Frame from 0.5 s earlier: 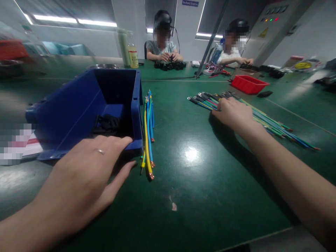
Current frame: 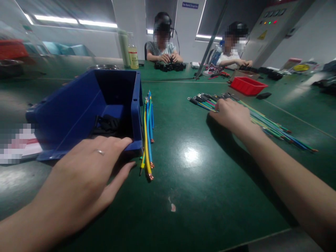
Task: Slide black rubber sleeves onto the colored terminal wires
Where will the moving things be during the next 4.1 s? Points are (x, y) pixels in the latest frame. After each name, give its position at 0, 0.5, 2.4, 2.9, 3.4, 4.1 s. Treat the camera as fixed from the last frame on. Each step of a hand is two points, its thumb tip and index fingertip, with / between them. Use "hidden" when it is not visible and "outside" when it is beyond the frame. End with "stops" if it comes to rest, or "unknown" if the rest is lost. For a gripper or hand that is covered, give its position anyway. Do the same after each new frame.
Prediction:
short blue ring-terminal wire: (153, 116) (153, 116) (169, 128) (169, 131) (170, 131) (171, 127)
left hand: (126, 161)/(131, 144) (127, 160)/(132, 143) (122, 156)/(117, 132) (125, 159)/(119, 144) (124, 157)/(120, 145) (123, 156)/(114, 148)
right hand: (211, 110)/(215, 110) (199, 112)/(192, 110) (177, 132)/(172, 133) (176, 134)/(173, 134) (176, 134)/(173, 134) (177, 128)/(173, 130)

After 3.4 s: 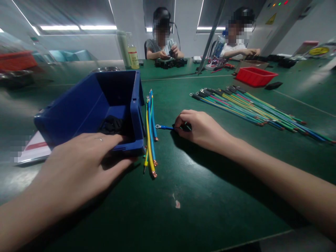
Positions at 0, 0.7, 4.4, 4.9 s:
short blue ring-terminal wire: (172, 128) (173, 124) (158, 142) (157, 141)
left hand: (128, 156)/(123, 144) (126, 155)/(118, 148) (112, 152)/(126, 142) (119, 159)/(132, 138)
right hand: (179, 131)/(176, 131) (179, 125)/(176, 127) (162, 139)/(160, 147) (162, 139)/(159, 148)

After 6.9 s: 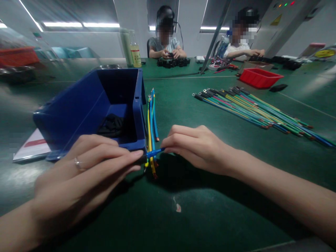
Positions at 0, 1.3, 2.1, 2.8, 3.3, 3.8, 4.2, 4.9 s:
short blue ring-terminal wire: (161, 150) (164, 151) (157, 154) (155, 163) (160, 151) (161, 151) (162, 153) (164, 156)
black rubber sleeve: (140, 160) (140, 160) (135, 162) hidden hidden hidden (150, 158) (153, 160)
left hand: (123, 166)/(144, 150) (124, 169)/(140, 152) (124, 168)/(137, 158) unknown
right hand: (163, 148)/(160, 151) (167, 146)/(163, 155) (161, 152)/(160, 154) (160, 158)/(158, 165) (164, 148)/(164, 157) (170, 149)/(161, 154) (162, 159)/(153, 150) (161, 158)/(155, 156)

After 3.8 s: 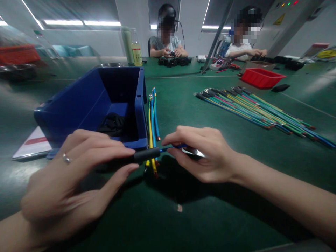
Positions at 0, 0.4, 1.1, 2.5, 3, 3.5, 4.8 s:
short blue ring-terminal wire: (162, 150) (162, 152) (163, 156) (161, 149) (162, 150) (188, 117) (176, 124)
black rubber sleeve: hidden (151, 157) (153, 159) (151, 152) (150, 154) (177, 116) (167, 125)
right hand: (171, 148)/(163, 153) (164, 158)/(154, 149) (162, 157)/(156, 155) (170, 142)/(169, 151) (169, 142)/(171, 153) (188, 117)/(191, 125) (187, 127)/(185, 125)

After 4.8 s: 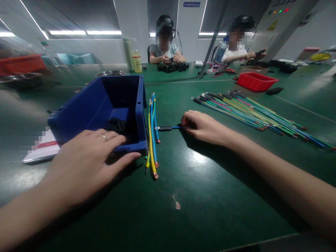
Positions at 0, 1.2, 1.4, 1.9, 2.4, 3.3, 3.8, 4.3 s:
short blue ring-terminal wire: (174, 127) (206, 108) stops
light blue ring-terminal wire: (155, 122) (155, 122) (155, 122) (156, 123) (169, 115) (178, 114) (182, 114) (182, 119)
black rubber sleeve: (165, 129) (198, 103) stops
left hand: (138, 155)/(128, 146) (135, 151)/(128, 148) (135, 152)/(128, 151) (136, 153)/(128, 148) (134, 154)/(127, 141) (132, 155)/(129, 145) (128, 153)/(132, 148) (131, 152)/(135, 146)
right hand: (185, 130)/(183, 128) (210, 111)/(212, 110) (210, 110)/(211, 109) (165, 145)/(154, 141) (176, 128)/(185, 135) (194, 120)/(190, 120) (193, 119)/(191, 118) (195, 121)/(190, 120)

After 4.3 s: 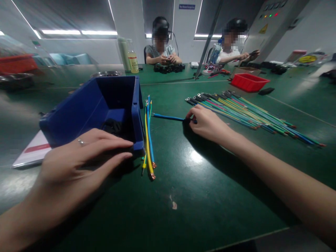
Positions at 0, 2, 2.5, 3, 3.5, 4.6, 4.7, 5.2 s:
light blue ring-terminal wire: (178, 119) (180, 146) (180, 145) (180, 147) (178, 151) (175, 153) stops
black rubber sleeve: hidden (132, 156) (134, 149) (141, 151) (142, 155) (146, 160) stops
left hand: (127, 153)/(131, 147) (121, 167)/(129, 156) (126, 159)/(125, 141) (120, 157)/(128, 150) (125, 162)/(131, 154) (126, 169)/(135, 160) (125, 168)/(134, 158) (124, 166)/(133, 156)
right hand: (192, 121)/(186, 120) (163, 148)/(155, 150) (163, 146)/(158, 146) (162, 148)/(157, 147) (158, 153)/(154, 152) (156, 158)/(149, 155) (157, 157)/(149, 153) (155, 158)/(152, 158)

